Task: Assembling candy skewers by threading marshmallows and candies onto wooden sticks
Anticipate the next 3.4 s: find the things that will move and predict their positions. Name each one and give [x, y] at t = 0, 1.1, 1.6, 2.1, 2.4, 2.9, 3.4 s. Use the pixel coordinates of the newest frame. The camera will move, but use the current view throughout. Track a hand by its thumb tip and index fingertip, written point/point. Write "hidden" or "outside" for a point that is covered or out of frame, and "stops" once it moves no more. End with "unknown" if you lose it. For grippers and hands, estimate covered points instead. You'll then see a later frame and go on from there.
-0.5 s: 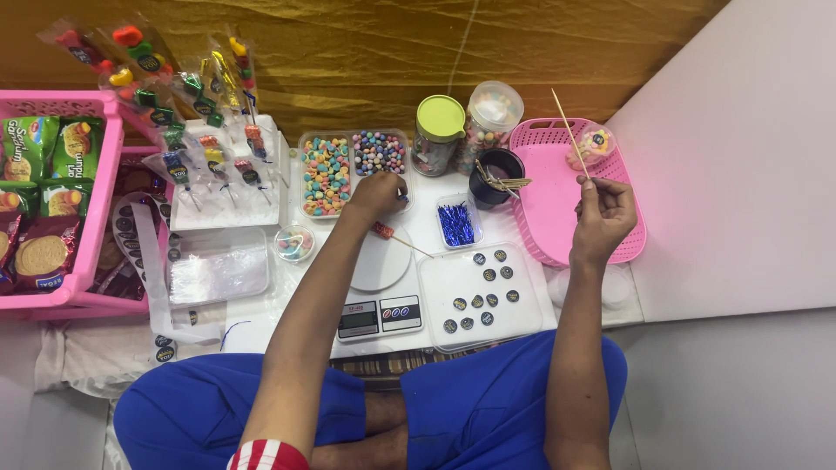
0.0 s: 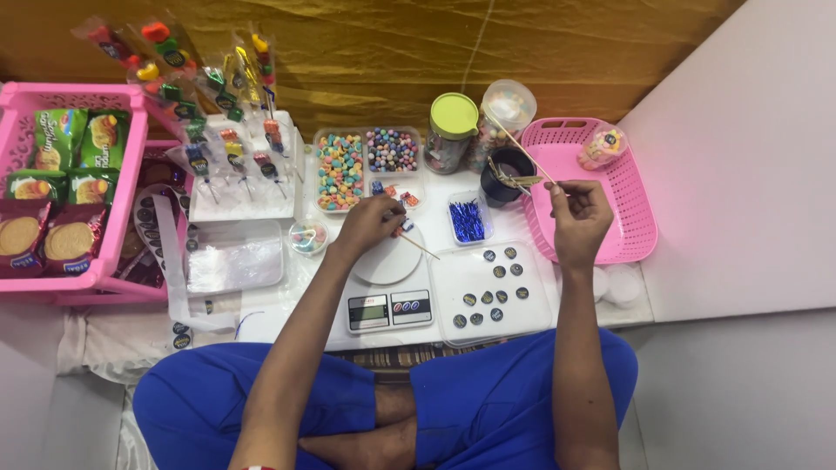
bare wooden skewer: [519, 148] [367, 269] [360, 281] [361, 279] [360, 279] [488, 267] hidden
small blue wrapped candy: [405, 225] [316, 254] [317, 262] stops
left hand: [400, 220]/[403, 213] [313, 262]/[315, 244] [315, 269]/[316, 251] stops
right hand: [554, 187]/[562, 184] [412, 279]/[413, 272] [400, 290]/[401, 287] [405, 288]/[403, 286] [404, 289]/[402, 286] [459, 247]/[454, 230] [597, 202]/[599, 194]

